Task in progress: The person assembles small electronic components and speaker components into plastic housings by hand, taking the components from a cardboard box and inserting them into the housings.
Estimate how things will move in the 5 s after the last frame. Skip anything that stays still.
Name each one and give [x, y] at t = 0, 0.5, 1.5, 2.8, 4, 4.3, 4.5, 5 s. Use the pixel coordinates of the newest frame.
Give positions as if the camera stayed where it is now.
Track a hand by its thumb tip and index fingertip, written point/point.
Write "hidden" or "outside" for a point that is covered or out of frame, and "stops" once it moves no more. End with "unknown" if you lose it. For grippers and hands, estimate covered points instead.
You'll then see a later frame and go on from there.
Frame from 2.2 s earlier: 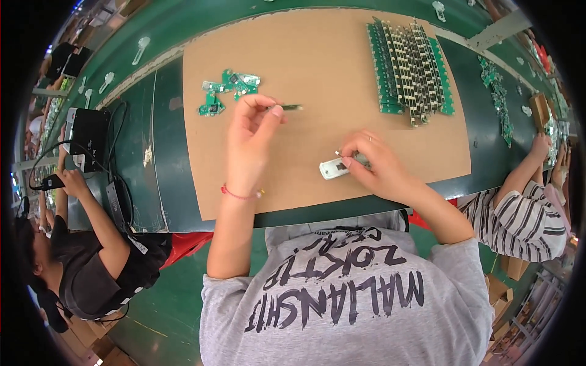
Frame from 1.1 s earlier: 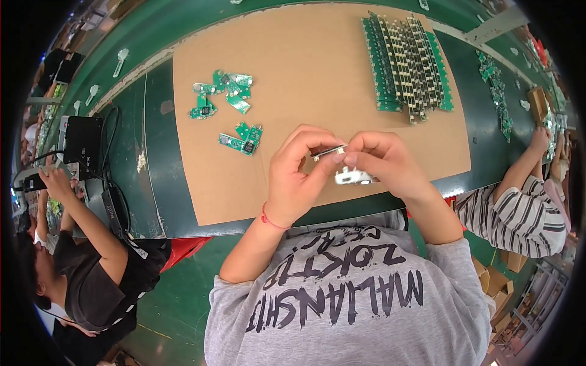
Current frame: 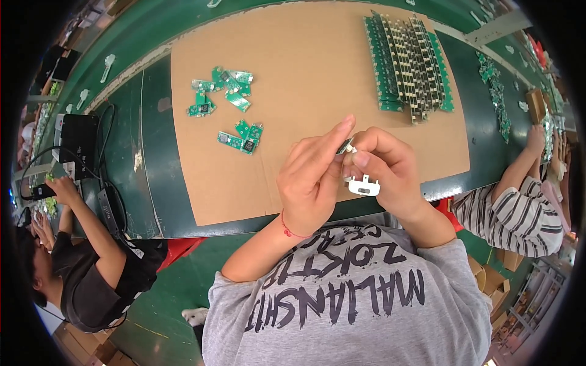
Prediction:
white plastic fan housing: [363, 182] [369, 186] [370, 197] [329, 139] [336, 129] [320, 123] [310, 81] outside
small green circuit board: [345, 146] [347, 152] [350, 165] [364, 174] [342, 149] [324, 147] [319, 94] outside
left hand: [338, 157]/[348, 124] [331, 161]/[351, 131] [336, 166]/[360, 142] [329, 144]/[308, 100] [330, 134]/[315, 93] [333, 129]/[303, 87] [315, 109]/[267, 72] [339, 142]/[327, 101]
right hand: [356, 156]/[353, 164] [356, 162]/[354, 170] [363, 168]/[359, 176] [365, 165]/[367, 159] [344, 140]/[355, 129] [325, 143]/[327, 146] [314, 91]/[313, 110] outside/[259, 1]

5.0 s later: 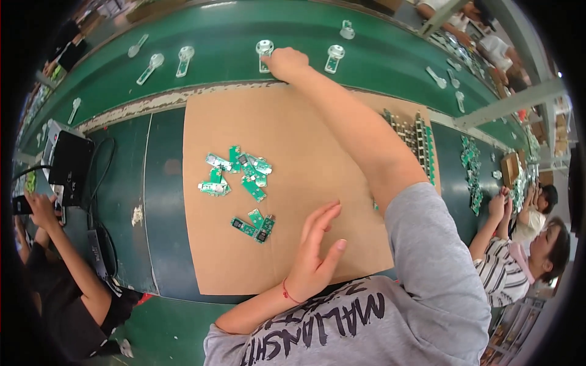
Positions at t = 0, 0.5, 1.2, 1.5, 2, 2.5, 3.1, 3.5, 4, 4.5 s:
white plastic fan housing: [265, 56] [235, 58] stops
small green circuit board: [265, 63] [236, 61] [236, 61] [236, 61] [236, 61] hidden hidden hidden hidden hidden
white plastic fan housing: [437, 78] [426, 71] [375, 117] [335, 228] [327, 236] [335, 248] [337, 263] [339, 269] [343, 273] [333, 271]
small green circuit board: [265, 230] [265, 230] [265, 230] [263, 223] [274, 238] [301, 238] [345, 259] hidden hidden hidden
left hand: [342, 242]/[337, 206] [321, 224]/[317, 198] [333, 258]/[337, 244] [264, 230]/[259, 215] [264, 236]/[270, 229] [295, 243]/[302, 233] [333, 255]/[351, 243] [332, 260]/[354, 246] [333, 263]/[353, 248] [327, 264]/[348, 246]
right hand: [261, 58]/[274, 64] [429, 70]/[429, 63] [389, 126]/[385, 106] [355, 238]/[349, 224] [334, 242]/[333, 237] [338, 248]/[340, 243] [347, 266]/[355, 265] [346, 269]/[355, 267] [346, 271]/[351, 272] [345, 269]/[345, 267]

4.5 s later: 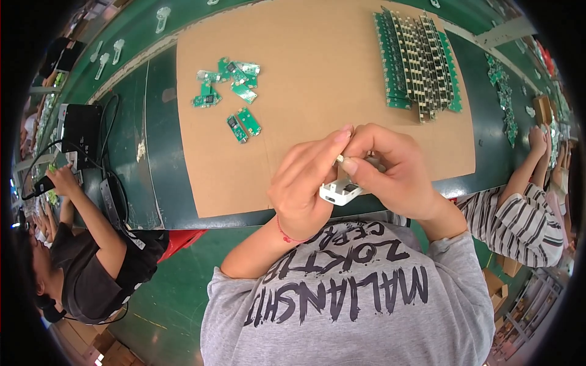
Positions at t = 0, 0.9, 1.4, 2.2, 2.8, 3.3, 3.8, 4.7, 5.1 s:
white plastic fan housing: [346, 188] [355, 169] [330, 151] [329, 136] [329, 130] [295, 51] outside outside outside
small green circuit board: hidden [337, 147] [361, 183] [338, 159] [335, 150] [304, 63] outside outside outside
long green circuit board strip: [451, 71] [451, 71] [451, 71] [451, 71] [451, 71] [451, 71] [451, 71] [451, 70] [470, 68]
long green circuit board strip: hidden hidden hidden hidden hidden hidden hidden [452, 73] [470, 71]
left hand: [328, 164]/[345, 131] [328, 151]/[340, 155] [323, 141]/[320, 113] [328, 142]/[321, 108] [323, 136]/[317, 106] [296, 97]/[246, 65] [335, 125]/[324, 86] [390, 90]/[376, 72] [408, 83]/[395, 71]
right hand: [346, 165]/[347, 163] [351, 155]/[348, 151] [357, 170]/[356, 168] [343, 147]/[340, 143] [339, 137]/[346, 125] [305, 64]/[312, 85] outside [452, 67]/[454, 67] [469, 69]/[471, 64]

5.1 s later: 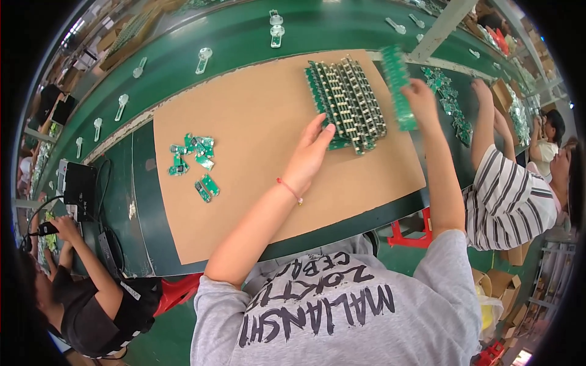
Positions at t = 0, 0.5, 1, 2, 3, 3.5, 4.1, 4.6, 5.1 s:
long green circuit board strip: [399, 88] [306, 165] [282, 177] [251, 174] [254, 180] [223, 189] [225, 187] [213, 212] [205, 215]
long green circuit board strip: [402, 91] [308, 179] [260, 196] stops
small green circuit board: hidden [268, 146] [241, 182] [199, 187] [199, 187] [199, 187] hidden hidden hidden
small green circuit board: hidden hidden hidden hidden [236, 176] [212, 162] [212, 162] hidden hidden
left hand: [331, 126]/[325, 117] [269, 147]/[281, 139] [246, 177]/[226, 156] [241, 178]/[237, 169] [237, 181]/[232, 178] [224, 180]/[233, 161] [236, 185]/[227, 183] [218, 187]/[217, 192] [206, 195]/[208, 197]
right hand: [400, 89]/[402, 83] [333, 168]/[324, 155] [301, 177]/[299, 163] [255, 173]/[265, 166] [247, 179]/[253, 171] [238, 162]/[237, 156] [251, 175]/[251, 168] [222, 171]/[224, 164] [207, 186]/[207, 180]

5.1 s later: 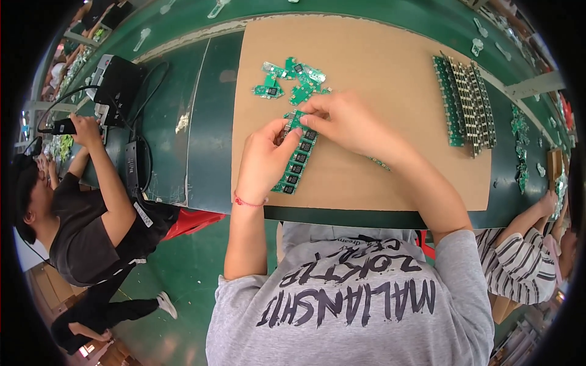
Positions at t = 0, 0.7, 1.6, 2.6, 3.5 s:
long green circuit board strip: [295, 154] [297, 144] [299, 139] [291, 133] [283, 113]
left hand: [298, 130]/[296, 133] [296, 129]/[293, 121] [298, 127]/[301, 119] [290, 120]/[293, 113] [284, 112]/[256, 81]
right hand: [305, 121]/[305, 114] [307, 118]/[307, 112] [302, 116]/[303, 105] [298, 110]/[299, 98] [300, 100]/[304, 89]

